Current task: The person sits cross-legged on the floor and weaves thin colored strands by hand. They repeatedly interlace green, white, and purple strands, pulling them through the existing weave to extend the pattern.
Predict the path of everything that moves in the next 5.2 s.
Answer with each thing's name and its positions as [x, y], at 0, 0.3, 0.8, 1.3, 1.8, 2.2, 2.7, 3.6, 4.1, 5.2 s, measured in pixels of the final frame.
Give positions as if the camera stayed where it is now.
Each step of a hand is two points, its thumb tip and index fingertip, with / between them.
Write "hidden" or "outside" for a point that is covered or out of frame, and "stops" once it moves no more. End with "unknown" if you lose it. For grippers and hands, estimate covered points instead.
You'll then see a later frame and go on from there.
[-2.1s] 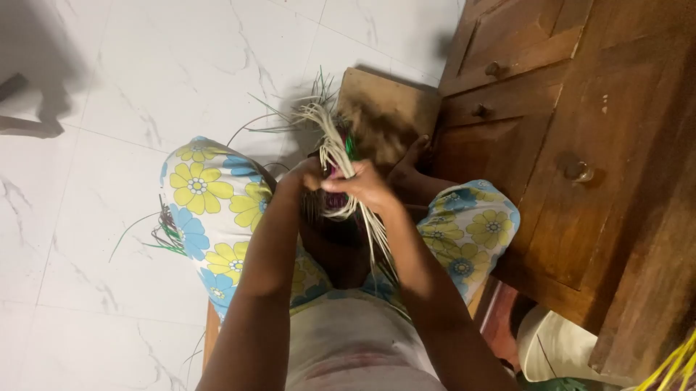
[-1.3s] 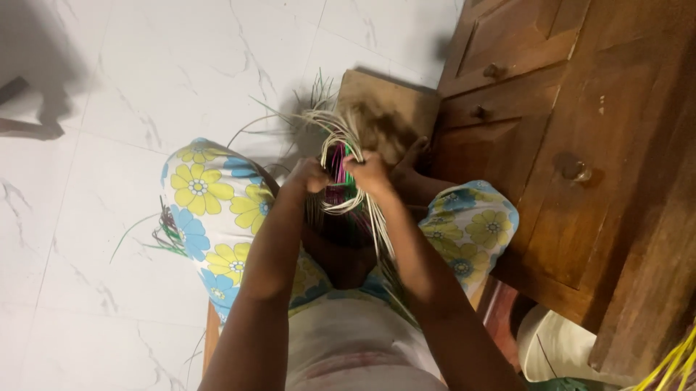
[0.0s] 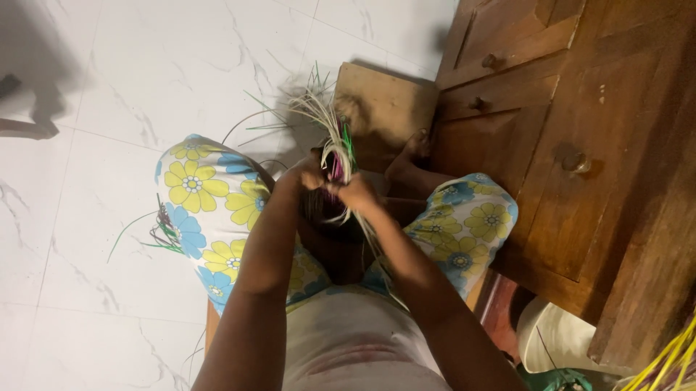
right hand: [323, 190]/[337, 192] [334, 151]/[345, 145] [337, 169]/[343, 161] [339, 147]/[350, 146] [342, 161]/[348, 153] [335, 195]/[349, 195] [333, 167]/[340, 162] [339, 142]/[349, 139] [344, 179]/[353, 171] [340, 199]/[350, 193]

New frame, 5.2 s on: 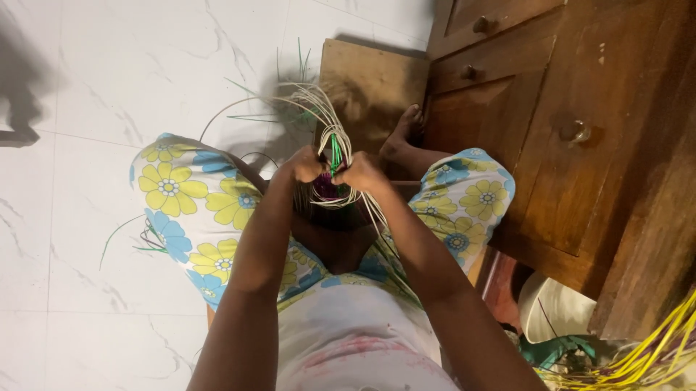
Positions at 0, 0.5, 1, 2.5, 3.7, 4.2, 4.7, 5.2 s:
right hand: [329, 186]/[339, 179] [330, 140]/[339, 131] [327, 180]/[332, 176] [335, 155]/[341, 148] [346, 140]/[349, 139] [331, 155]/[346, 154] [334, 181]/[351, 181] [339, 153]/[345, 145]

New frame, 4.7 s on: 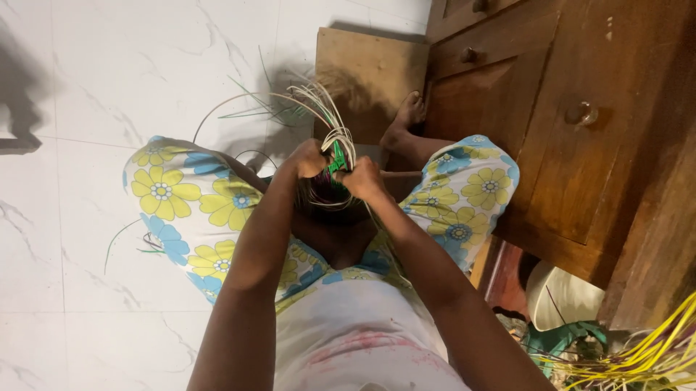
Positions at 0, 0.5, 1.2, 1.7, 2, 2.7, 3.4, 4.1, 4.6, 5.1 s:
left hand: [332, 163]/[329, 163] [329, 159]/[320, 161] [337, 164]/[330, 159] [331, 150]/[323, 161] [334, 159]/[329, 163] [335, 157]/[328, 159] [338, 159]/[336, 161] [330, 153]/[330, 158] [340, 150]/[334, 158] [339, 158]/[336, 160]
right hand: [330, 177]/[348, 176] [333, 148]/[339, 139] [336, 155]/[342, 154] [331, 166]/[336, 156] [334, 172]/[349, 168] [339, 154]/[345, 148] [346, 164]/[360, 164] [340, 163]/[347, 149] [343, 168]/[352, 168] [345, 164]/[348, 164]

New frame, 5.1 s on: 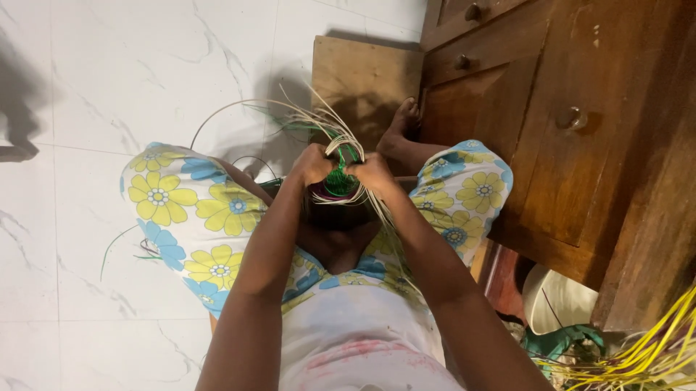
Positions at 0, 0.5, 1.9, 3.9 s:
bundle of green, white and purple weaving strands: [340, 174] [344, 173] [338, 157] [324, 115]
left hand: [338, 164]/[334, 166] [338, 159]/[330, 169] [322, 113]/[322, 107] outside
right hand: [344, 169]/[346, 170] [342, 169]/[348, 154] [351, 213]/[351, 182] [423, 184]/[367, 153]

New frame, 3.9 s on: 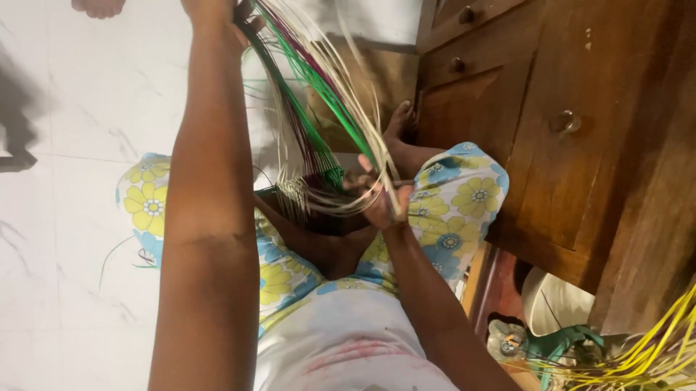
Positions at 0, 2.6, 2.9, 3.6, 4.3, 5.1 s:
bundle of green, white and purple weaving strands: [318, 119] [329, 171] [328, 173] [324, 176] stops
left hand: outside [342, 170]/[322, 160] [338, 168]/[328, 163] [333, 165]/[328, 170] stops
right hand: [418, 186]/[362, 156] [464, 301]/[473, 311] [447, 384]/[446, 379] [355, 169]/[353, 159] [336, 173]/[335, 158] [339, 161]/[325, 148]

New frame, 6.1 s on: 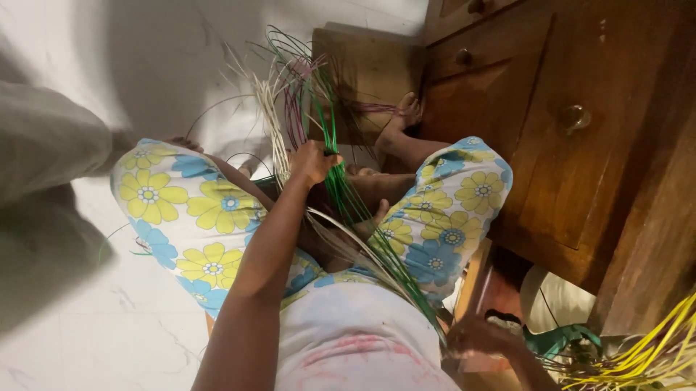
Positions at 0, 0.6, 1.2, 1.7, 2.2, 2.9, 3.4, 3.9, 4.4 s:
bundle of green, white and purple weaving strands: [328, 176] [317, 181] [319, 176] [314, 170] [314, 171] [315, 163] stops
left hand: [341, 157]/[325, 163] [299, 128]/[253, 104] [324, 72]/[322, 89] [293, 7]/[254, 12] [281, 181]/[271, 180] [291, 170]/[282, 172] [296, 178]/[286, 172] [289, 167]/[287, 167] [290, 167]/[287, 169]
right hand: [451, 351]/[445, 351] [446, 208]/[464, 192] [350, 258]/[345, 219] [323, 259]/[354, 203] [408, 304]/[412, 305] [355, 163]/[361, 146] [338, 157]/[344, 137] [353, 135]/[350, 133] [360, 123]/[343, 137]

